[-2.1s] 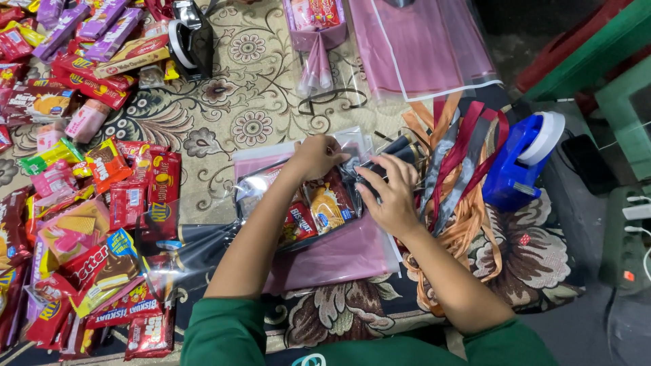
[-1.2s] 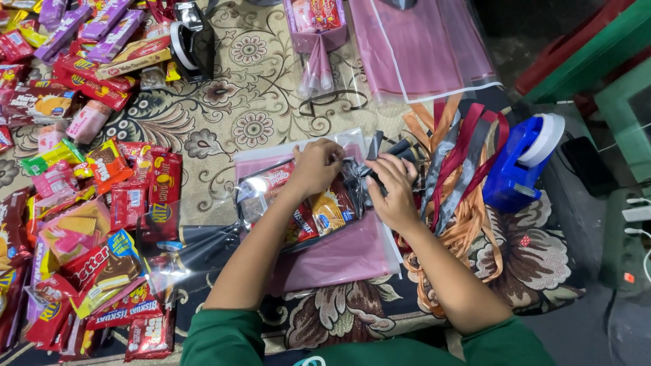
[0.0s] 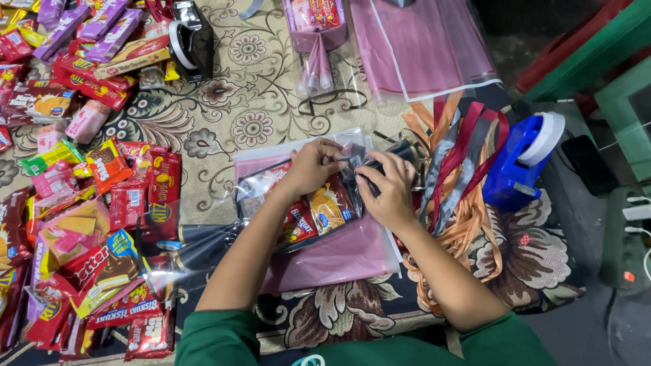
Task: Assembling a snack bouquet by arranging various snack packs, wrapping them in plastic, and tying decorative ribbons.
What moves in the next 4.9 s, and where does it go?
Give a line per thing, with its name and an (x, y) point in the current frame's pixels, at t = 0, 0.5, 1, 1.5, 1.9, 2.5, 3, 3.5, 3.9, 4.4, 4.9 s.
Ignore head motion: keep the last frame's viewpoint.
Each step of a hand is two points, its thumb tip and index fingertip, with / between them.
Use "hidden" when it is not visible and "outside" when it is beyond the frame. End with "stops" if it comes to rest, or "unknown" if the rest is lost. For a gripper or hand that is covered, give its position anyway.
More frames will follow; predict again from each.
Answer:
black cellophane-wrapped snack bouquet: (300, 205) (300, 205) (300, 205) (300, 205) (297, 206) (291, 162) (296, 173) (277, 209) (276, 204) stops
grey satin ribbon: (441, 163) (441, 163) (441, 163) (441, 163) (441, 163) (441, 163) (441, 163) (441, 163) (441, 163) (431, 194) (444, 203)
left hand: (345, 165)/(346, 162) (347, 164)/(340, 166) (348, 159)/(348, 161) (301, 144)/(295, 151) (297, 158)/(284, 169) (260, 134)/(261, 161) (285, 220)/(291, 216) (301, 249)/(308, 251) (299, 248)/(299, 239) (351, 240)/(352, 231) (397, 210)/(399, 202)
right hand: (360, 175)/(360, 169) (386, 197)/(378, 187) (364, 203)/(375, 196) (359, 220)/(357, 234) (329, 240)/(327, 242) (336, 157)/(336, 166) (286, 128)/(298, 131) (236, 186)/(239, 168) (242, 186)/(246, 164) (425, 206)/(421, 198) (445, 207)/(444, 202)

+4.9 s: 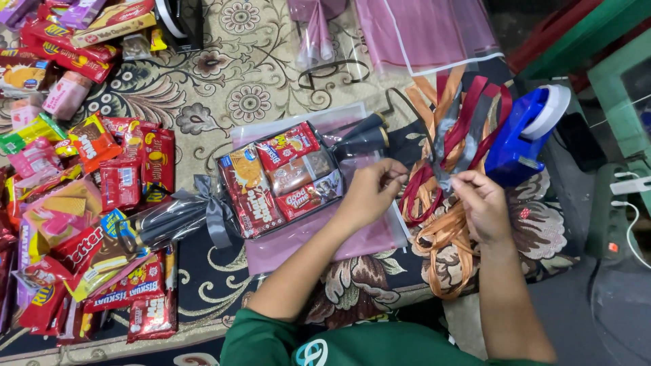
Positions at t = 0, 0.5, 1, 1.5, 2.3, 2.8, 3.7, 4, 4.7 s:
black cellophane-wrapped snack bouquet: (282, 180) (282, 180) (282, 180) (282, 180) (282, 180) (286, 175) (289, 177) (296, 180) (294, 181)
grey satin ribbon: (448, 178) (436, 184) (483, 165) (415, 173) (420, 162) (413, 150) (404, 162) (385, 166) (394, 168)
left hand: (405, 183)/(407, 175) (422, 174)/(431, 161) (400, 184)/(381, 123) (363, 166)/(339, 105) (368, 203)/(360, 115) (366, 181)/(350, 128) (356, 152)/(347, 140) (365, 165)/(355, 152) (364, 162)/(359, 150)
right hand: (453, 180)/(452, 175) (446, 197)/(449, 184) (508, 189)/(507, 183) (371, 201)/(372, 190) (374, 182)/(375, 158) (405, 160)/(401, 152) (364, 172)/(356, 159) (355, 160)/(356, 146) (359, 164)/(363, 143)

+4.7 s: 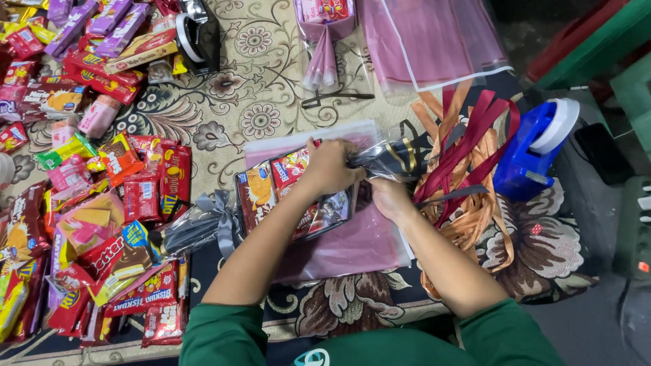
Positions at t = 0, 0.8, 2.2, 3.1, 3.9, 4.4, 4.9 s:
grey satin ribbon: (397, 181) (411, 192) (378, 205) (351, 157) (355, 136) (360, 135) (359, 142)
left hand: (363, 176)/(359, 164) (360, 172)/(355, 158) (359, 140)/(358, 140) (345, 114)/(348, 107) (345, 128)/(364, 133) (371, 148)/(374, 158) (362, 135)/(367, 152)
right hand: (361, 178)/(365, 157) (357, 177)/(361, 162) (368, 222)/(367, 221) (354, 243)/(363, 243) (355, 126)/(363, 104) (360, 118)/(371, 100) (359, 122)/(347, 136)

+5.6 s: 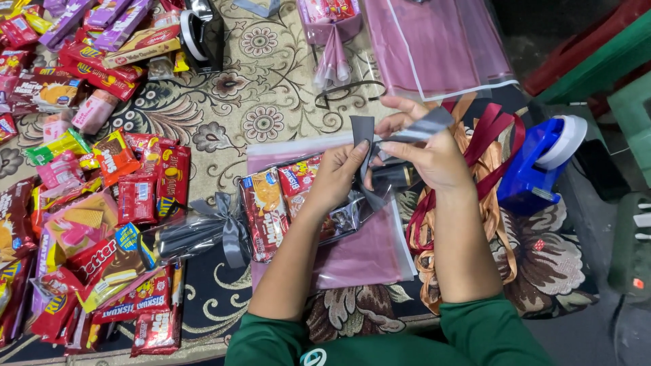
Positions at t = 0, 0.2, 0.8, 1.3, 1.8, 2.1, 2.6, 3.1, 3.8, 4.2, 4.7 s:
grey satin ribbon: (368, 147) (377, 145) (375, 143) (383, 154) (386, 156) (389, 156) (390, 157) (375, 150) (374, 153) (379, 144) (369, 156)
left hand: (371, 140)/(378, 170) (374, 149)/(378, 169) (373, 144)/(369, 164) (359, 139)/(371, 140) (374, 148)/(384, 143) (368, 141)/(374, 134) (403, 167)/(408, 158) (386, 150)/(391, 153) (378, 156)/(389, 166) (384, 163)/(390, 168) (354, 141)/(369, 160)
right hand: (380, 151)/(384, 101) (387, 126)/(396, 112) (378, 157)/(407, 82) (391, 116)/(397, 119) (394, 115)/(401, 116) (398, 109)/(403, 111) (393, 111)/(403, 110) (391, 121)/(404, 140) (379, 138)/(380, 106) (382, 135)/(392, 102) (392, 125)/(416, 95)

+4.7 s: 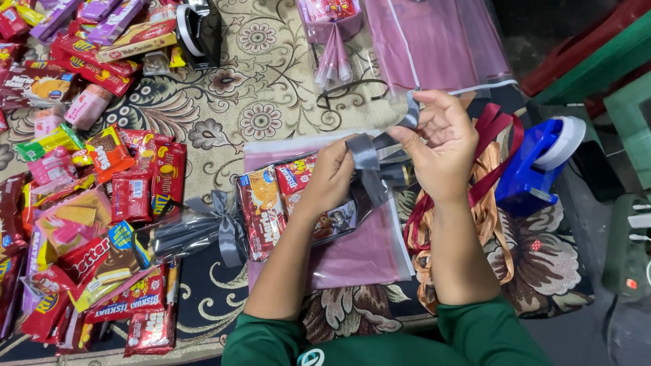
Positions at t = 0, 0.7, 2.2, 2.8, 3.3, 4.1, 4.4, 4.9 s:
grey satin ribbon: (369, 156) (353, 174) (355, 178) (368, 193) (369, 184) (360, 182) stops
left hand: (355, 141)/(369, 160) (367, 149)/(376, 154) (329, 144)/(328, 142) (373, 166)/(368, 150) (356, 177)/(359, 157) (343, 159)/(345, 161) (342, 159)/(344, 160) (341, 162)/(354, 158)
right hand: (393, 124)/(418, 94) (372, 212)/(366, 200) (372, 221)/(372, 217) (378, 214)/(386, 191) (366, 211)/(367, 198) (369, 211)/(370, 199) (370, 212)/(368, 204) (361, 201)/(364, 192)

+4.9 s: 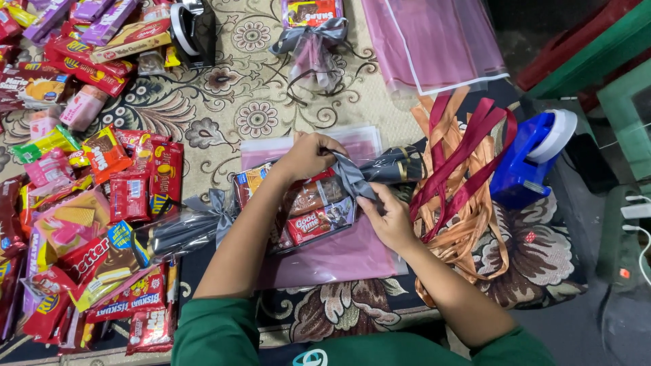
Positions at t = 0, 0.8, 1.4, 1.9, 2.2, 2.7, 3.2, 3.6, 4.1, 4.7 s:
grey satin ribbon: (353, 180) (347, 177) (348, 180) (349, 181) (352, 188) (353, 187) (356, 203) (357, 209) stops
left hand: (337, 159)/(349, 154) (326, 121)/(321, 125) (308, 109)/(307, 112) (316, 121)/(293, 78) (341, 164)/(345, 160) (342, 162)/(342, 159) (361, 174)/(358, 166) (359, 199)/(354, 166) (361, 193)/(355, 189) (361, 185)/(356, 188)
right hand: (357, 197)/(359, 188) (368, 213)/(373, 223) (391, 239)/(410, 243) (376, 235)/(388, 232) (357, 210)/(360, 195) (360, 209)/(358, 220) (354, 227)/(360, 225) (407, 172)/(426, 159) (405, 170)/(410, 175) (412, 164)/(413, 169)

